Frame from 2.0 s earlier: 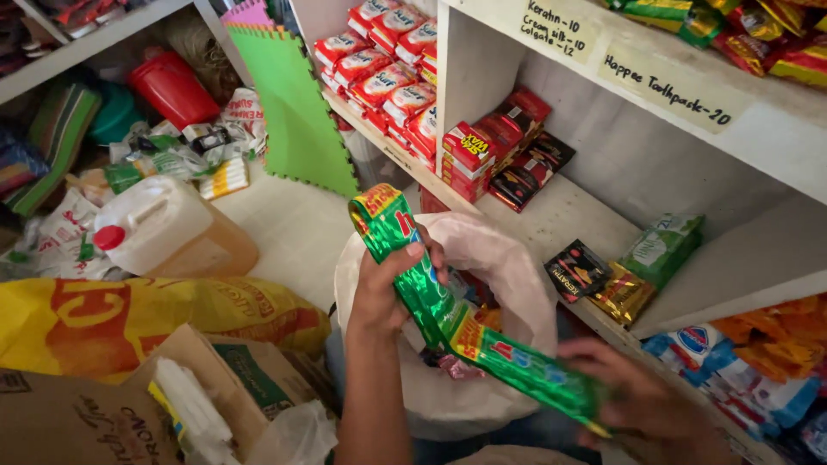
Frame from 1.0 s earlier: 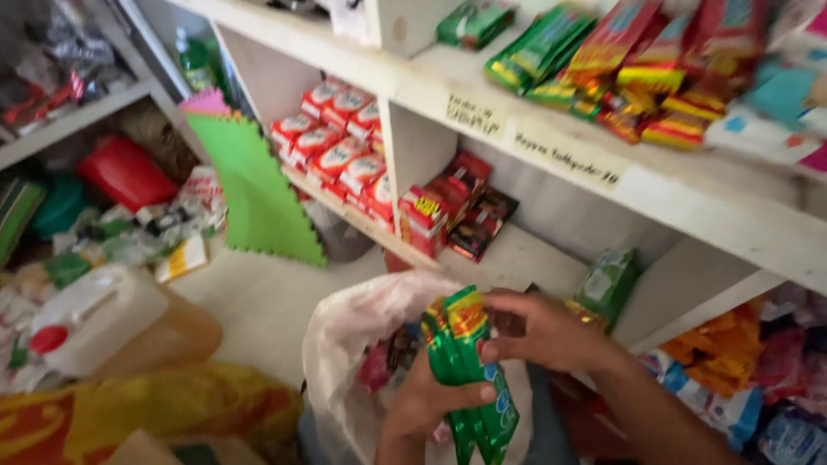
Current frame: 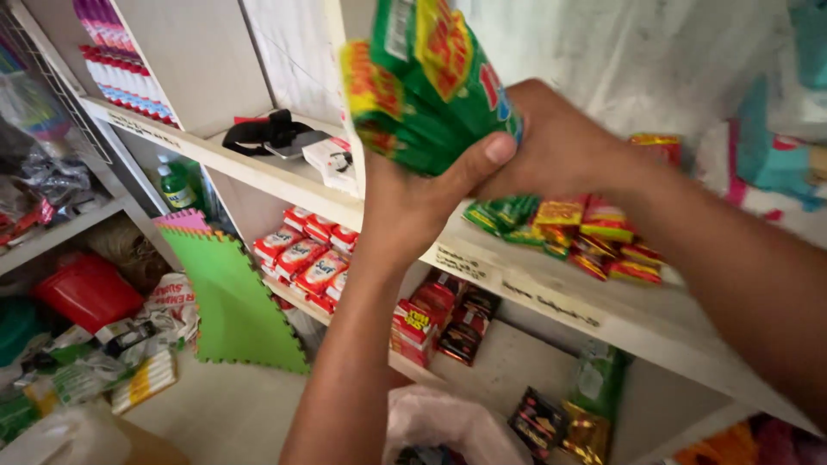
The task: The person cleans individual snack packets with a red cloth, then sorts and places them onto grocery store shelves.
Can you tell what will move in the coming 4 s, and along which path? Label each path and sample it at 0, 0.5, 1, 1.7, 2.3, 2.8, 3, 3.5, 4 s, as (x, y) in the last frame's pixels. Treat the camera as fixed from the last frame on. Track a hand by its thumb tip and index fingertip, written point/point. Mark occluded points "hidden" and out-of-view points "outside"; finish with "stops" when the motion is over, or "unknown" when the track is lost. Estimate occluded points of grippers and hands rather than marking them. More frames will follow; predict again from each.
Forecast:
green toothpaste sachet strip: (433, 90) (463, 173) (478, 178) (486, 169) (483, 169) (484, 169) (485, 168) (464, 152) hidden
left hand: (496, 144)/(447, 89) (453, 153)/(440, 148) (472, 160)/(473, 162) (476, 160)/(477, 172) (447, 208)/(496, 175) (464, 202)/(494, 178) (465, 207)/(495, 170) (431, 171)/(426, 123) (383, 448)/(380, 446)
right hand: (480, 192)/(464, 154) (496, 165)/(476, 151) (507, 159)/(470, 151) (509, 155)/(478, 139) (512, 159)/(495, 140) (507, 167)/(485, 147) (510, 166)/(488, 145) (484, 172)/(467, 148) (412, 447)/(407, 437)

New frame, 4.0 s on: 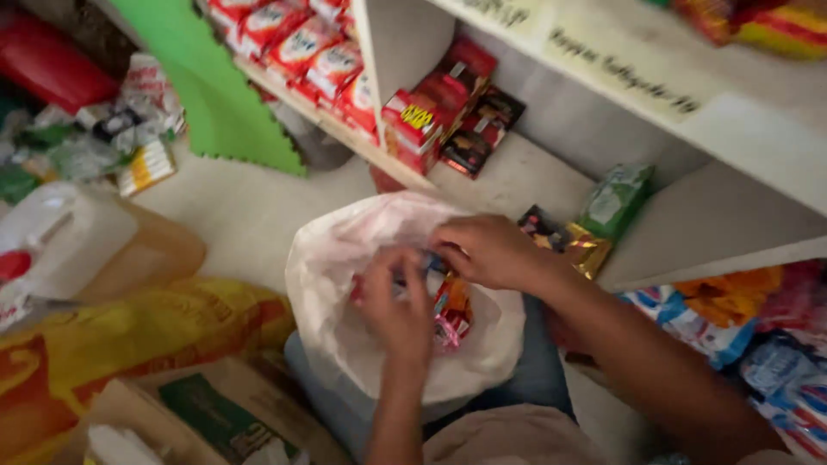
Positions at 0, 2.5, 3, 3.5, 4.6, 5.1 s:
red toothpaste sachet strip: hidden (628, 360) (539, 343) (492, 342) (446, 355) (449, 363)
left hand: (411, 254)/(407, 251) (435, 311)/(433, 290) (453, 313)/(422, 252) (409, 353)/(355, 280) (371, 348)/(373, 319) (386, 356)/(385, 341)

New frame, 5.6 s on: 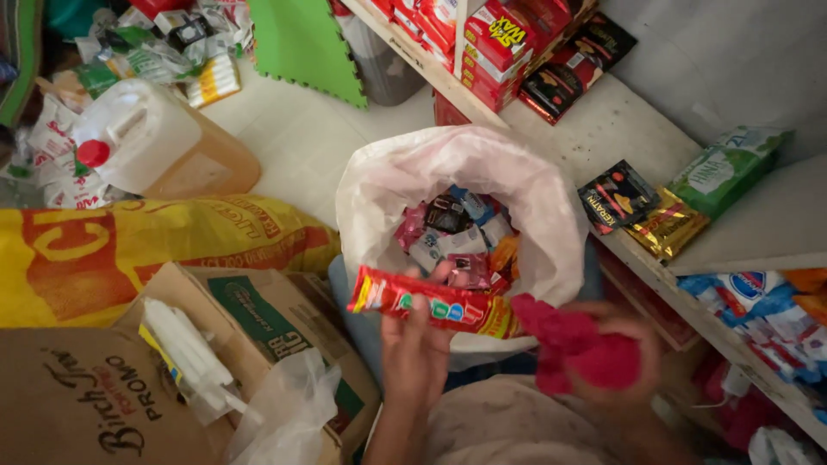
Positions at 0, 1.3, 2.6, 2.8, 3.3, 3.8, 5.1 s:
red toothpaste sachet strip: (465, 311) (495, 328) (509, 329) (505, 328) (509, 324) (491, 320) (511, 324)
red cloth: (581, 349) (482, 339) (503, 342) (527, 341) (550, 333) (515, 337) (581, 338)
left hand: (415, 299)/(415, 269) (395, 314)/(434, 269) (416, 318)/(421, 270) (416, 312)/(427, 265) (407, 319)/(415, 268) (373, 314)/(384, 266) (478, 303)/(532, 277)
right hand: (541, 373)/(579, 329) (472, 366)/(466, 324) (485, 386)/(487, 330) (511, 364)/(514, 320) (537, 358)/(539, 313) (514, 345)/(512, 314) (573, 355)/(590, 301)

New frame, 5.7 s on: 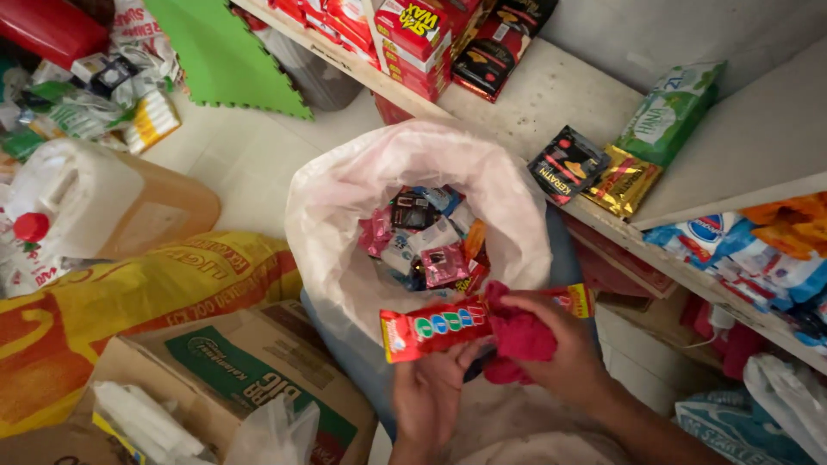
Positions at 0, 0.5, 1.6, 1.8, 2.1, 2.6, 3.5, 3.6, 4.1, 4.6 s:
red toothpaste sachet strip: (476, 320) (481, 320) (465, 314) (463, 314) (481, 303) (475, 308) (500, 312) (482, 317) (471, 319) (467, 347)
red cloth: (519, 336) (479, 352) (465, 347) (478, 341) (413, 357) (495, 329) (528, 336) (518, 329) (544, 318) (511, 323)
left hand: (405, 336)/(436, 300) (420, 331)/(402, 302) (335, 355)/(366, 297) (332, 364)/(363, 297) (319, 385)/(359, 295) (320, 377)/(361, 284) (495, 300)/(503, 261) (471, 299)/(504, 270) (412, 306)/(511, 252) (418, 322)/(512, 271)
right hand: (513, 352)/(510, 300) (481, 388)/(489, 343) (454, 351)/(448, 310) (480, 339)/(469, 294) (412, 360)/(401, 318) (510, 327)/(502, 291) (515, 344)/(527, 308) (508, 342)/(515, 295) (533, 334)/(533, 274) (480, 344)/(489, 271)

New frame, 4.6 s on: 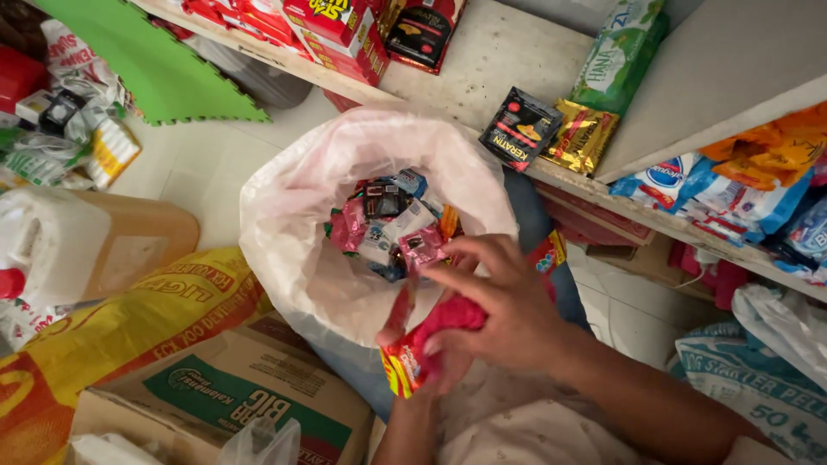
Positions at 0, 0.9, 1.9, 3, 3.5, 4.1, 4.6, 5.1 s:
red toothpaste sachet strip: (416, 351) (396, 343) (424, 317) (426, 340) (412, 358) (393, 352) (403, 346) (421, 330)
red cloth: (455, 320) (433, 328) (498, 321) (511, 300) (489, 294) (515, 303) (517, 313) (511, 318)
left hand: (361, 337)/(460, 260) (351, 333)/(441, 266) (400, 301)/(430, 266) (342, 364)/(448, 285) (325, 388)/(440, 304) (350, 347)/(425, 281) (309, 334)/(440, 286) (377, 293)/(406, 277)
right hand: (428, 347)/(424, 271) (412, 352)/(421, 274) (477, 340)/(478, 312) (491, 309)/(499, 233) (466, 302)/(478, 241) (394, 370)/(403, 289) (498, 331)/(483, 284) (488, 354)/(478, 317)

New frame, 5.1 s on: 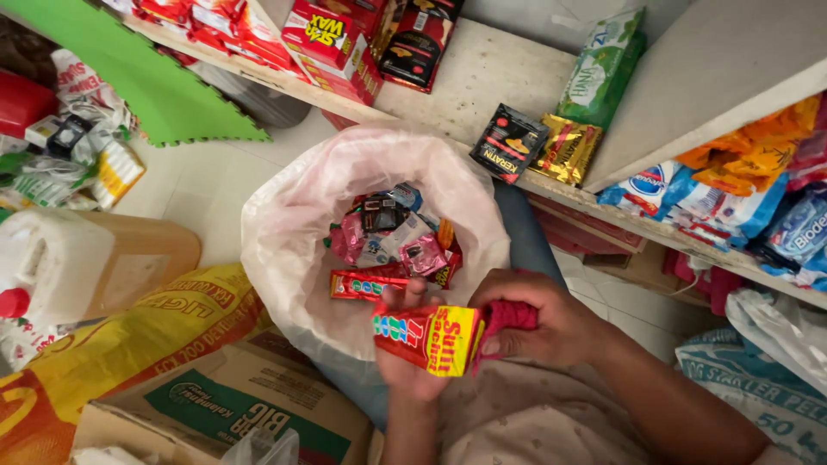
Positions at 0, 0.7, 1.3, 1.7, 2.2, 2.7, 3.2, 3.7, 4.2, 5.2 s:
red toothpaste sachet strip: (420, 335) (421, 334) (431, 333) (435, 309) (430, 319) (425, 314) (433, 321) (428, 327) (473, 344) (119, 363)
red cloth: (507, 320) (449, 323) (466, 299) (494, 309) (497, 295) (501, 281) (507, 286) (476, 302) (476, 304) outside
left hand: (378, 301)/(405, 284) (373, 323)/(456, 272) (374, 332)/(461, 271) (366, 330)/(459, 278) (361, 326)/(455, 260) (345, 324)/(425, 257) (362, 322)/(451, 261) (355, 321)/(451, 270) (401, 295)/(483, 301) (6, 351)/(34, 307)
right hand: (484, 356)/(474, 320) (448, 340)/(436, 297) (472, 280)/(476, 256) (428, 361)/(413, 343) (461, 305)/(451, 288) (465, 322)/(457, 308) (464, 330)/(449, 311) (498, 271)/(495, 257) (531, 358)/(506, 338) (392, 294)/(373, 254)

